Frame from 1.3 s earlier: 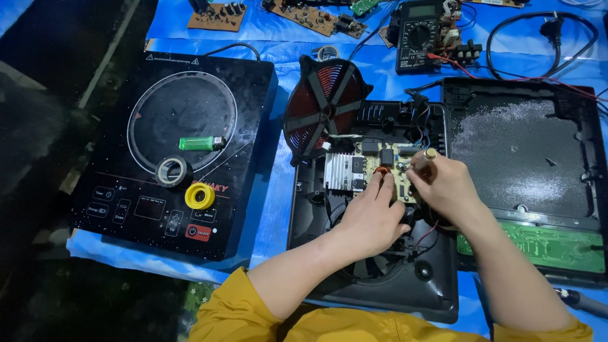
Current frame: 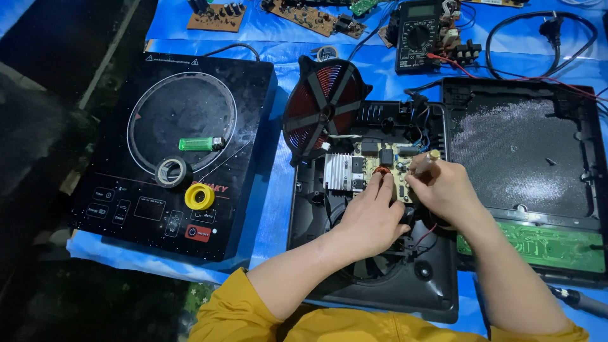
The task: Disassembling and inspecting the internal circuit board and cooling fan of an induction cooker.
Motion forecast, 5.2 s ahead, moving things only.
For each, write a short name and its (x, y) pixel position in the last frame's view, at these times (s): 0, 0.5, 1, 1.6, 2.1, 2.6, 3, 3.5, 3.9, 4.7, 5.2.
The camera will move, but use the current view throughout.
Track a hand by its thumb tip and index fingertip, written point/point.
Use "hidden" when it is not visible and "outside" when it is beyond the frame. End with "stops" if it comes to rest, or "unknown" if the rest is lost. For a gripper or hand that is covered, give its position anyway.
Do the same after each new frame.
small wooden-handled brush: (426, 161) (430, 161) (431, 162) (442, 161) (432, 165) (442, 161) (443, 164) (444, 165) stops
right hand: (409, 175)/(414, 172) (411, 174)/(413, 165) (409, 175)/(411, 164) (421, 170)/(420, 159) (418, 174)/(413, 166) (423, 172)/(424, 164) (422, 171)/(423, 164) (424, 175)/(422, 164) stops

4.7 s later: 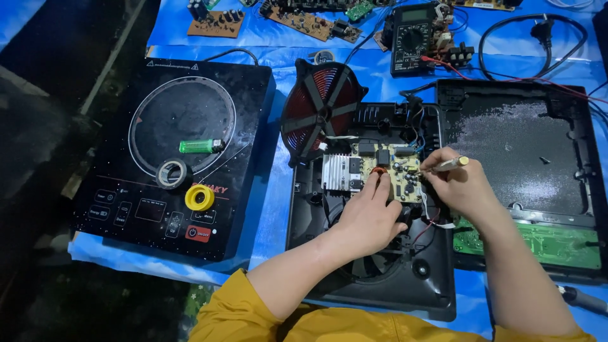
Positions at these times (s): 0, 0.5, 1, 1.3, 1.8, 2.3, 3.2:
right hand: (427, 175)/(427, 168) (423, 175)/(423, 167) (421, 177)/(415, 167) (423, 178)/(418, 169) (420, 177)/(414, 167) (423, 177)/(422, 171) (424, 171)/(428, 165)

